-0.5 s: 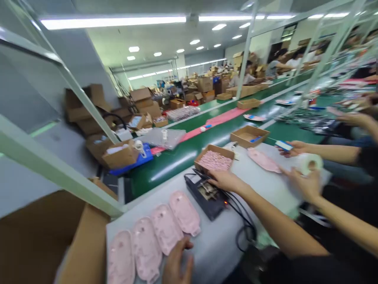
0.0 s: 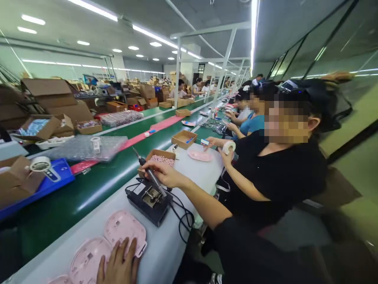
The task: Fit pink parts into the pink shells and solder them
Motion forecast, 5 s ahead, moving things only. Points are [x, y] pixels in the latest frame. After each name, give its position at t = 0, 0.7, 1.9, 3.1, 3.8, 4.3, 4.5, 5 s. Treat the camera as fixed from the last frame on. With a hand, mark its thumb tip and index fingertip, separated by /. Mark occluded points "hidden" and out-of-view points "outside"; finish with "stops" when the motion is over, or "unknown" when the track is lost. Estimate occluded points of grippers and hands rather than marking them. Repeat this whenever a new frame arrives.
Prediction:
black soldering iron: [151, 174] [150, 232] [148, 234] [147, 231] [142, 232] [121, 251] stops
left hand: [130, 260]/[135, 242] [146, 273]/[144, 255] [145, 273]/[145, 254] [145, 272]/[146, 254] [137, 282]/[128, 259] outside/[109, 283] stops
right hand: [150, 175]/[143, 171] [140, 237]/[142, 232] [138, 238]/[141, 234] [137, 233]/[142, 233] [131, 233]/[134, 231] [106, 255]/[113, 259] [106, 256]/[114, 260] [106, 257]/[115, 262]

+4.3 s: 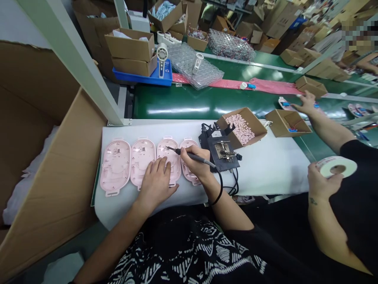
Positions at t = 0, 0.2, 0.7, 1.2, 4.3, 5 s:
black soldering iron: [193, 156] [193, 157] [192, 158] [192, 158] hidden [139, 150]

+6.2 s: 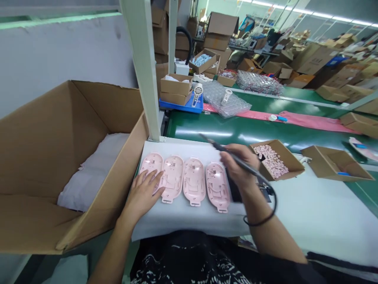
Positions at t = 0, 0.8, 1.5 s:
black soldering iron: [233, 156] [261, 172] [263, 171]
pink plastic shell: [151, 170] [159, 167] [172, 175]
pink plastic shell: [217, 185] [217, 185] [218, 174]
left hand: [161, 188]/[161, 174] [160, 190]/[170, 176] [172, 202]/[178, 191]
right hand: [218, 153]/[220, 150] [280, 176]/[262, 166] [217, 196]/[210, 186]

